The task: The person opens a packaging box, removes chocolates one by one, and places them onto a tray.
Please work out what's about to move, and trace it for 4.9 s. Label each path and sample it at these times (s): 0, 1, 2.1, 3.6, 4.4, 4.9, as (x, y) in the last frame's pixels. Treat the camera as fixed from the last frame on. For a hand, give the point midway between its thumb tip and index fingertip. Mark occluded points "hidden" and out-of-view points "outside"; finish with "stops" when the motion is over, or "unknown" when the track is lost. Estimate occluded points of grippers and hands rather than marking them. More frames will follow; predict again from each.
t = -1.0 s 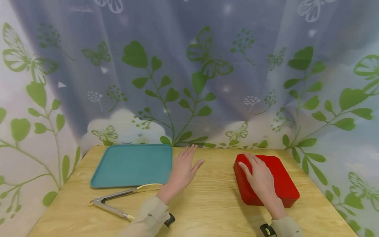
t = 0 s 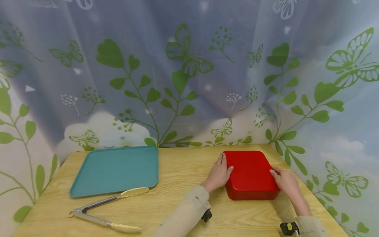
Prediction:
red compartment box base: (252, 192) (223, 193) (185, 199) (163, 201) stops
red square lid: (250, 170) (223, 170) (190, 173) (182, 176) (182, 175) (181, 171)
left hand: (226, 158) (201, 158) (170, 162) (158, 172) (160, 170) (157, 165)
right hand: (267, 166) (240, 165) (212, 168) (205, 169) (204, 169) (204, 162)

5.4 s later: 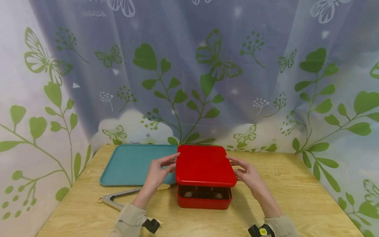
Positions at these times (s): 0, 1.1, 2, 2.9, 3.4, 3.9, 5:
red square lid: (205, 165) (202, 163) (223, 171) (267, 180) (269, 190) stops
left hand: (179, 157) (178, 158) (198, 167) (244, 178) unknown
right hand: (227, 161) (225, 159) (245, 164) (287, 176) (288, 186) (287, 185) (227, 170)

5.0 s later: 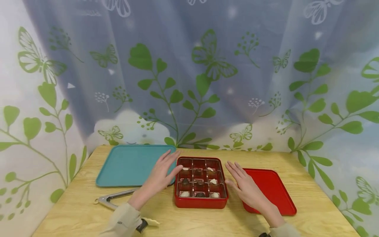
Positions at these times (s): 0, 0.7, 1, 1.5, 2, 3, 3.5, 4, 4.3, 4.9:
metal tongs with yellow tips: (125, 199) (125, 199) (125, 199) (127, 203) (129, 201) (135, 173) (145, 159) (159, 146) (166, 141) (181, 144)
left hand: (183, 157) (145, 181) (138, 193) (143, 198) (144, 196) (154, 171) (163, 159) (174, 150) (179, 150) (184, 152)

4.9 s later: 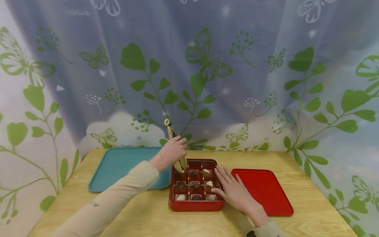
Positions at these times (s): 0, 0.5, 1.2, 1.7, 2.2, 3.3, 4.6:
metal tongs with yellow tips: (176, 146) (173, 147) (149, 147) (115, 146) (87, 147) (92, 151) (171, 144)
white chocolate: (181, 171) (183, 170) (180, 159) (152, 152) (122, 152) (119, 157) (119, 157)
left hand: (180, 153) (178, 154) (165, 150) (136, 145) (110, 146) (115, 147) (185, 148)

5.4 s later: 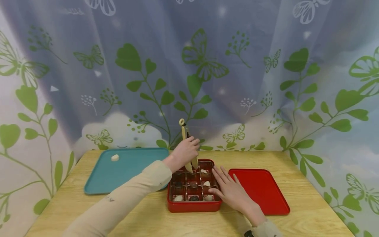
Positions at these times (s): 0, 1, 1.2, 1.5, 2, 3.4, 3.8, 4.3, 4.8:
metal tongs with yellow tips: (188, 147) (191, 148) (187, 147) (173, 146) (157, 147) (103, 150) (105, 150) (108, 154) (139, 146)
dark brown chocolate: (192, 174) (194, 172) (195, 171) (196, 167) (188, 158) (134, 154) stops
left hand: (191, 152) (193, 154) (191, 153) (185, 153) (173, 150) (124, 149) (125, 150) (130, 150) (160, 146)

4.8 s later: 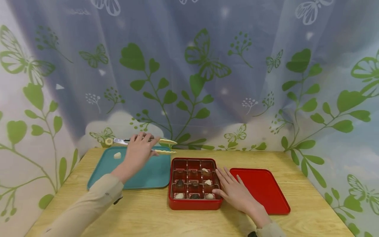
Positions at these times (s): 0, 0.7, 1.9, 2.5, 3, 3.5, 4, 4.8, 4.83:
metal tongs with yellow tips: (141, 144) (188, 143) (198, 146) (167, 142) (136, 143) (129, 145) (132, 145) (126, 158) (126, 158)
white chocolate: (205, 170) (205, 170) (210, 168) (196, 152) (167, 149) (156, 152) stops
left hand: (162, 144) (199, 148) (204, 153) (183, 144) (156, 143) (149, 146) (150, 146) (147, 155) (148, 156)

